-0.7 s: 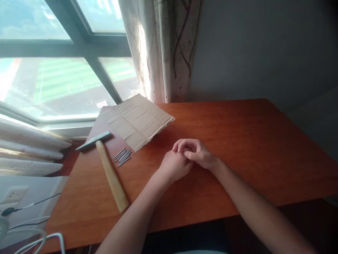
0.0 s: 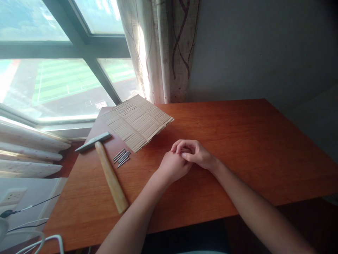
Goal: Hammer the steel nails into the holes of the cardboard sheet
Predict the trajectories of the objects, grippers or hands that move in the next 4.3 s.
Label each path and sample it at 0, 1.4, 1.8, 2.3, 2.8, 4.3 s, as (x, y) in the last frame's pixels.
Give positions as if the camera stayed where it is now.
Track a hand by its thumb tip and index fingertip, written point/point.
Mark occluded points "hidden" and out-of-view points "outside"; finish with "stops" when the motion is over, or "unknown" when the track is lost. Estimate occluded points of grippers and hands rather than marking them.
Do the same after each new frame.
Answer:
hammer with wooden handle: (107, 169) (107, 169) (107, 169) (107, 169) (107, 169) (97, 170)
left hand: (189, 158)/(191, 160) (190, 158)/(190, 157) (190, 159)/(190, 157) (190, 158)/(188, 159) (190, 159)/(191, 160) (105, 155)/(99, 154)
right hand: (183, 157)/(180, 156) (184, 148)/(182, 156) (182, 144)/(188, 153) (181, 142)/(186, 154) (184, 143)/(180, 144) (184, 143)/(180, 146)

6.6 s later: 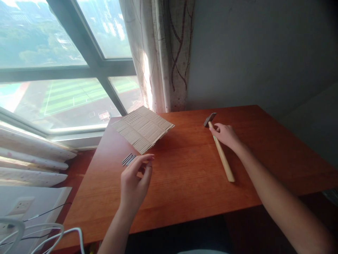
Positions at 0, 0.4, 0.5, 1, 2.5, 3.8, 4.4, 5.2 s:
perforated cardboard sheet: (143, 128) (143, 128) (143, 128) (160, 138) (178, 158) (178, 156) stops
left hand: (150, 163)/(152, 159) (138, 136)/(137, 131) (145, 132)/(143, 126) (164, 145)/(164, 136) (155, 155)/(153, 145) (154, 155)/(151, 148) (150, 155)/(148, 148) (133, 160)/(129, 154)
right hand: (211, 128)/(213, 129) (215, 129)/(215, 127) (213, 131)/(211, 128) (205, 136)/(203, 132) (197, 143)/(196, 134) (197, 144)/(196, 136) (199, 143)/(197, 136) (176, 162)/(170, 155)

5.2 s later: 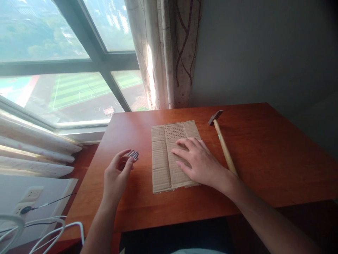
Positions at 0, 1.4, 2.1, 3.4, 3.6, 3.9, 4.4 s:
bunch of steel nails: (133, 156) (138, 152) (142, 148) (138, 148) stops
left hand: (135, 158)/(131, 151) (139, 153)/(140, 151) (146, 142)/(145, 138) (143, 145)/(143, 141) (143, 144)/(143, 141) (145, 148)/(144, 142) (137, 154)/(139, 148)
right hand: (179, 162)/(172, 153) (226, 132)/(227, 129) (224, 132)/(225, 130) stops

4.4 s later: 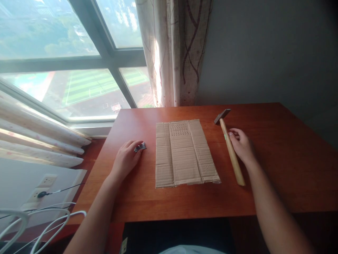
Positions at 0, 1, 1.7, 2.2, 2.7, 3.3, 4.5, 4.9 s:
steel nail: hidden hidden hidden (145, 149) (143, 148) (184, 127) (188, 130) (188, 131)
left hand: (141, 149)/(143, 144) (141, 148)/(141, 150) (143, 148)/(142, 149) (142, 149)/(141, 151) (141, 149)/(140, 151) (184, 132)/(183, 130) (187, 132)/(188, 132) (187, 132)/(188, 132)

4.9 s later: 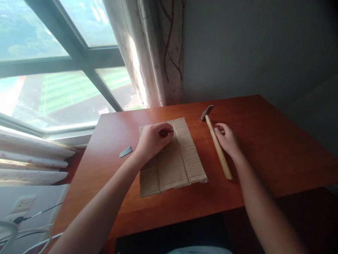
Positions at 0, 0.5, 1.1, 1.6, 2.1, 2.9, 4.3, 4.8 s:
hammer with wooden handle: (217, 143) (217, 143) (213, 127) (206, 129) (209, 128) (206, 133) (202, 139) (231, 118)
left hand: (171, 134)/(173, 134) (171, 135)/(173, 135) (172, 135)/(174, 136) (172, 135)/(174, 136) (172, 135)/(174, 136) (170, 136)/(172, 137) (167, 147)/(167, 140) (167, 147)/(167, 140)
right hand: (216, 128)/(215, 126) (207, 128)/(210, 132) (206, 128)/(218, 136) (196, 130)/(210, 138) (197, 129)/(212, 138) (195, 134)/(209, 142) (194, 138)/(206, 146) (219, 112)/(228, 129)

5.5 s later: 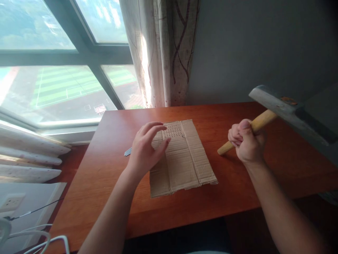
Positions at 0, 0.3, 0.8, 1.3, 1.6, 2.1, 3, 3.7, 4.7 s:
hammer with wooden handle: (256, 125) (252, 125) (257, 125) (260, 124) (261, 124) (260, 124) (260, 124) hidden (213, 130)
steel nail: hidden hidden hidden (137, 147) (173, 130) (180, 131) stops
left hand: (166, 138)/(166, 131) (132, 147)/(131, 149) (133, 152)/(132, 155) (138, 144)/(137, 145) (174, 133)/(172, 132) (178, 134)/(178, 134) (179, 133)/(178, 133) (177, 135)/(179, 134) (178, 136)/(180, 136)
right hand: (242, 121)/(245, 138) (240, 121)/(242, 139) (246, 120)/(247, 139) (249, 119)/(250, 137) stops

